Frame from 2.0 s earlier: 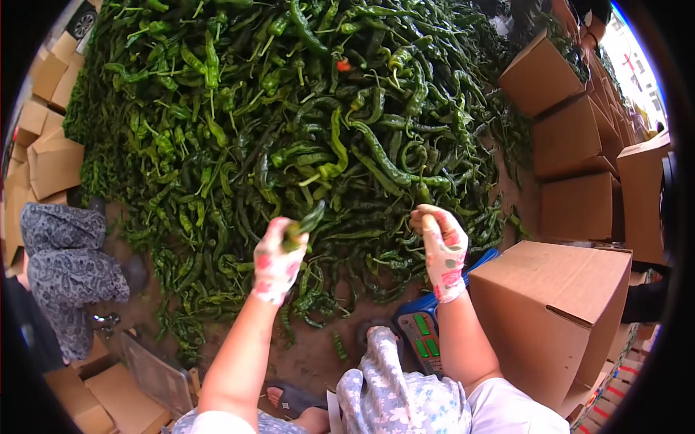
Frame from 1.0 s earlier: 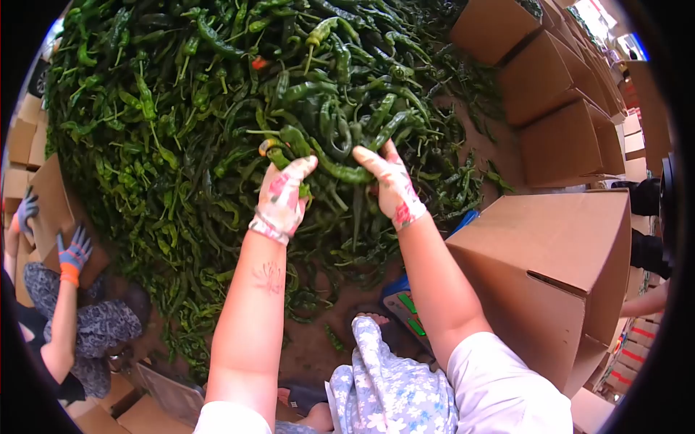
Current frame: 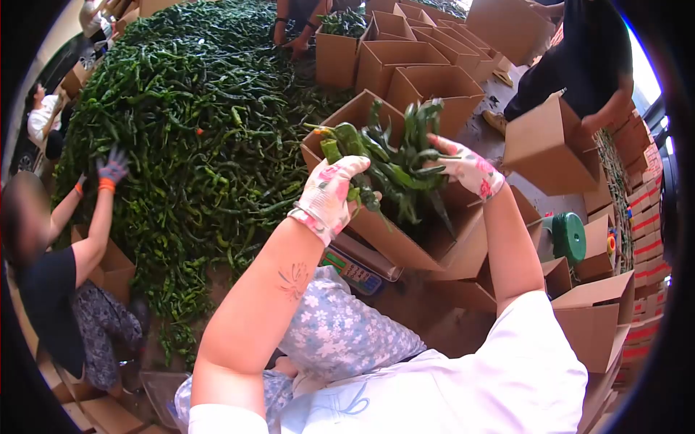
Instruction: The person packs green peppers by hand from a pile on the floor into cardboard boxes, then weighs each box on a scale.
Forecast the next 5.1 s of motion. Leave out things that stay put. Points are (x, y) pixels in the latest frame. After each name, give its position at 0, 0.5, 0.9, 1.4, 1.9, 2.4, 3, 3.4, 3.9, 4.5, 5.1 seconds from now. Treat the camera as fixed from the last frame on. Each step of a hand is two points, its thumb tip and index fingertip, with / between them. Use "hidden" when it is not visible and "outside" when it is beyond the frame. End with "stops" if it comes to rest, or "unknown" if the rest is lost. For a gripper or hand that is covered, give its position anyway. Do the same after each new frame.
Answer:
small bunch of green peppers with a yellowed tip: (345, 152) (126, 402) hidden hidden hidden hidden hidden hidden hidden hidden hidden
bunch of green peppers: hidden hidden hidden hidden (242, 199) (236, 187) (230, 169) (226, 101) (385, 102) hidden hidden
left hand: (362, 160)/(365, 157) (132, 401)/(123, 383) unknown
right hand: (439, 166)/(423, 142) (329, 212)/(310, 185) (221, 210)/(211, 165) (222, 181)/(214, 171) (261, 143)/(279, 137) (236, 157)/(247, 153) (230, 160)/(244, 153) (250, 108)/(246, 90) (406, 99)/(411, 82) (282, 161)/(301, 150) (253, 200)/(261, 182)

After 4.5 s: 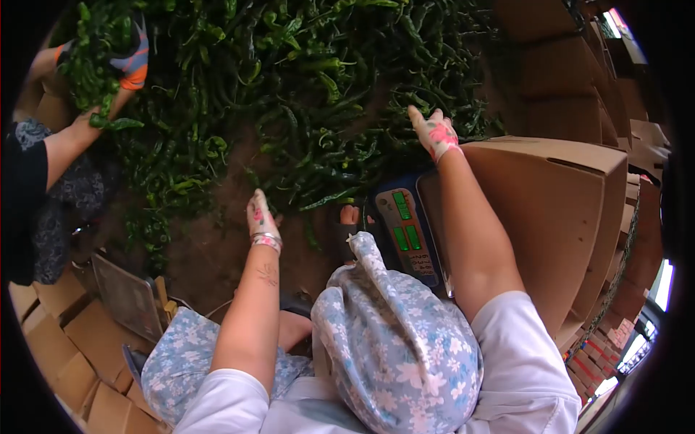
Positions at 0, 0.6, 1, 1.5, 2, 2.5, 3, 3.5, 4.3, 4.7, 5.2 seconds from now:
bunch of green peppers: (331, 168) (336, 156) (317, 145) (638, 259) (566, 249) hidden hidden hidden hidden hidden hidden
bunch of green peppers: hidden hidden hidden hidden hidden hidden hidden hidden (322, 93) (306, 99) (317, 116)
left hand: (254, 190)/(260, 194) (307, 121)/(329, 126) (291, 114)/(308, 116) unknown
right hand: (408, 109)/(438, 109) (335, 150)/(357, 114) (320, 149)/(339, 108) unknown

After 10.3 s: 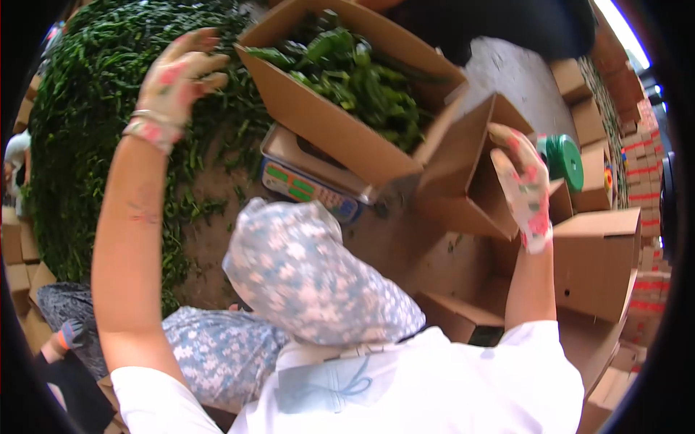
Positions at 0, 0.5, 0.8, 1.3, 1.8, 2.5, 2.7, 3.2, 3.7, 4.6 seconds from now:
cardboard box: (350, 92) (355, 101) (357, 106) (333, 112) (602, 338) (536, 417) (537, 422) outside stops
left hand: (213, 55)/(213, 35) (242, 29)/(231, 14) (262, 37)/(250, 32) (197, 96)/(187, 103) unknown
right hand: (497, 153)/(494, 131) (453, 110)/(459, 137) (446, 119)/(458, 140) (454, 126)/(463, 142) unknown

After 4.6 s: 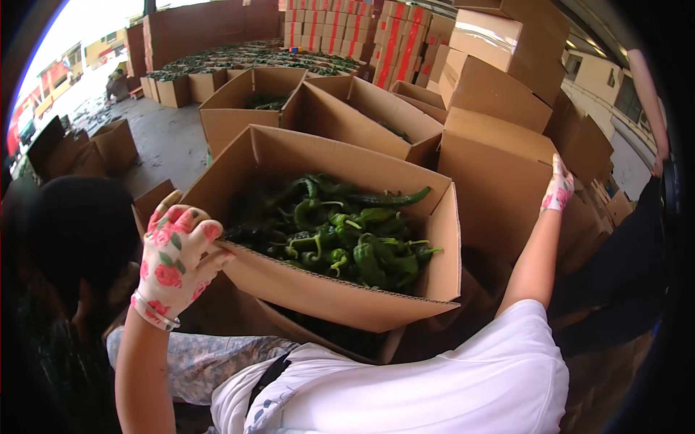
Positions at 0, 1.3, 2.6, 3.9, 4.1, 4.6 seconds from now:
cardboard box: (497, 184) hidden hidden hidden outside outside
left hand: (221, 256)/(213, 232) outside unknown

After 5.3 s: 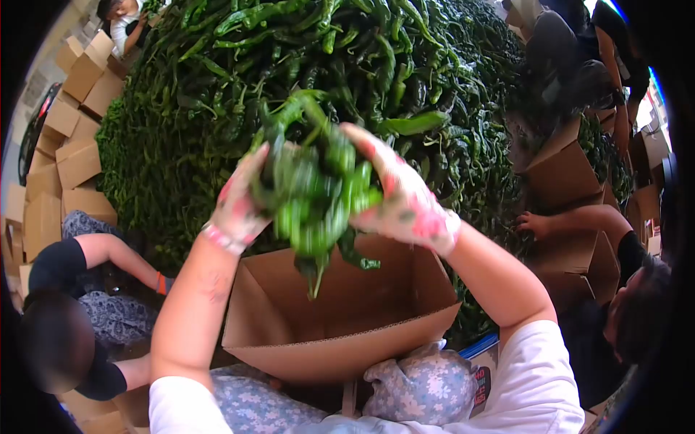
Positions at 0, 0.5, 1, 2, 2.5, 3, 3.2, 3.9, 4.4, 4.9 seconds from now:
bunch of green peppers: (315, 184) (348, 319) hidden hidden hidden hidden hidden hidden hidden hidden
bunch of green peppers: hidden (330, 205) (316, 177) (335, 327) hidden hidden hidden hidden hidden hidden
bunch of green peppers: hidden hidden hidden (338, 207) (375, 186) (368, 169) (358, 180) (359, 312) hidden hidden
left hand: (265, 153)/(292, 144) (251, 244)/(260, 240) (273, 144)/(268, 151) (273, 294)/(280, 289) (324, 169)/(309, 160) (317, 149)/(319, 154) (314, 149)/(317, 156) (274, 332)/(295, 322) (310, 214)/(291, 216) (338, 223)/(344, 229)
right hand: (347, 212)/(346, 131) (417, 195)/(413, 179) (332, 156)/(375, 123) (440, 246)/(436, 223) (433, 165)/(456, 151) (416, 157)/(418, 144) (401, 172)/(402, 145) (447, 220)/(444, 214) (415, 211)/(425, 195) (384, 226)/(397, 202)

